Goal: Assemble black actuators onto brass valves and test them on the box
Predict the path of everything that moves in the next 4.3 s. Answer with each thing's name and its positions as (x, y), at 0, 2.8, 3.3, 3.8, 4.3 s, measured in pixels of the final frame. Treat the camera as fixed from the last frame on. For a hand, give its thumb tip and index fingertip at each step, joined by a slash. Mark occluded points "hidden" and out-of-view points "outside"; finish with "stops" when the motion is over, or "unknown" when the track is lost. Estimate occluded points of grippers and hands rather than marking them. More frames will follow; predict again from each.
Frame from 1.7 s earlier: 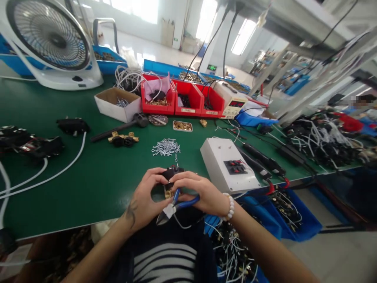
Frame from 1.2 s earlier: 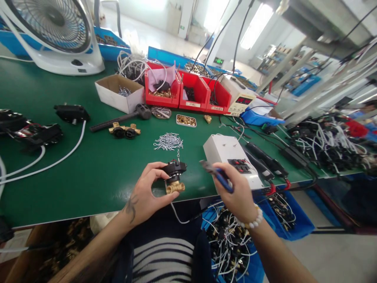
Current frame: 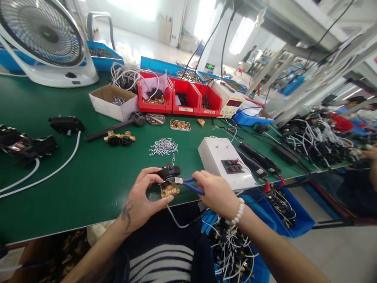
blue-handled cutting pliers: (186, 183) (163, 181) (191, 178) (224, 174) (189, 179)
right hand: (201, 184)/(194, 183) (165, 190)/(160, 177) (200, 176)/(194, 175) (208, 170)/(203, 168) (204, 173)/(197, 173)

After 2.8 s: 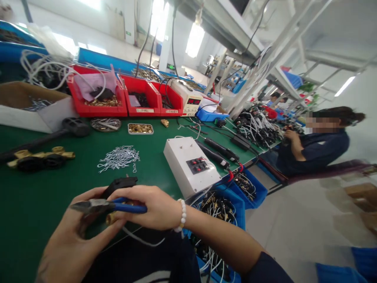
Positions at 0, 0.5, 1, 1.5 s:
blue-handled cutting pliers: (111, 206) (152, 190) (184, 178) (149, 191)
right hand: (114, 218)/(106, 202) (161, 185)/(154, 185) (167, 176)/(161, 176) (165, 181)/(158, 183)

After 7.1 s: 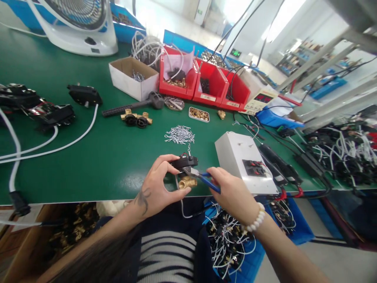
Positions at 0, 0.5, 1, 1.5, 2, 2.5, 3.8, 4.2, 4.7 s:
black actuator with brass valve and white cable: (186, 170) (186, 169) (185, 169) (185, 169) (184, 168) (187, 173) (196, 175) (194, 173) (182, 165)
blue-handled cutting pliers: (203, 178) (249, 173) (203, 177) (235, 167) (200, 175) (216, 159) (223, 167) (215, 165) (203, 155)
left hand: (186, 185)/(178, 175) (184, 184)/(176, 175) (185, 185)/(177, 175) (185, 184)/(176, 175) (185, 184)/(176, 175) (189, 188)/(184, 178) (198, 193)/(196, 182) (180, 162)/(182, 154) (181, 155)/(180, 155)
right hand: (221, 178)/(212, 176) (232, 169)/(228, 165) (220, 176)/(211, 176) (227, 167)/(220, 163) (214, 178)/(205, 174) (200, 171)/(198, 169) (203, 177)/(202, 173) (205, 172)/(199, 171) (203, 156)/(213, 147)

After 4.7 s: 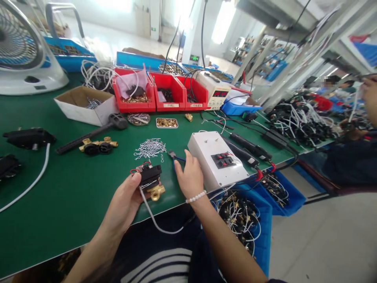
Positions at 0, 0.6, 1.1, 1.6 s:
right hand: (176, 162)/(185, 150) (164, 176)/(161, 169) (207, 134)/(204, 131) (204, 140)/(202, 139)

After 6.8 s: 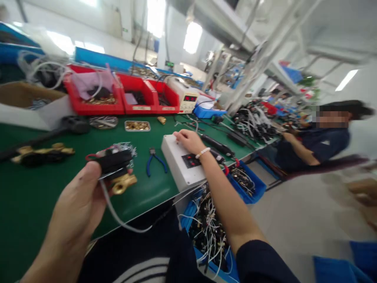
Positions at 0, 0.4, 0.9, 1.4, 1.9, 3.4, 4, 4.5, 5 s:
black actuator with brass valve and white cable: (117, 167) (115, 167) (114, 173) (112, 176) (110, 178) (108, 177) (77, 183) (91, 183) (103, 182)
left hand: (98, 158)/(108, 154) (90, 158)/(108, 150) (92, 164)/(115, 164) (89, 166)/(113, 165) (81, 166)/(111, 167) (84, 166)/(110, 167) (95, 171)/(101, 153) unknown
right hand: (170, 133)/(176, 143) (170, 131)/(177, 142) (168, 132)/(174, 141) (170, 135)/(174, 141) (171, 136)/(174, 141) (170, 139)/(175, 141) (171, 140)/(174, 141) (170, 143)/(173, 143) (172, 137)/(174, 141)

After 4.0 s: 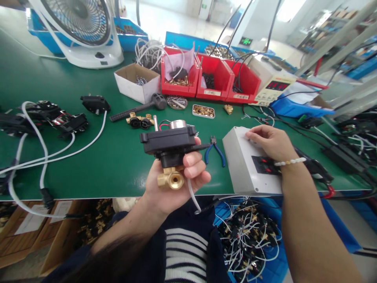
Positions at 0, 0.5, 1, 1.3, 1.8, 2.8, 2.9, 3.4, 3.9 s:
black actuator with brass valve and white cable: (171, 151) (177, 154) (182, 156) (205, 154) (209, 154) (210, 152) (211, 156) stops

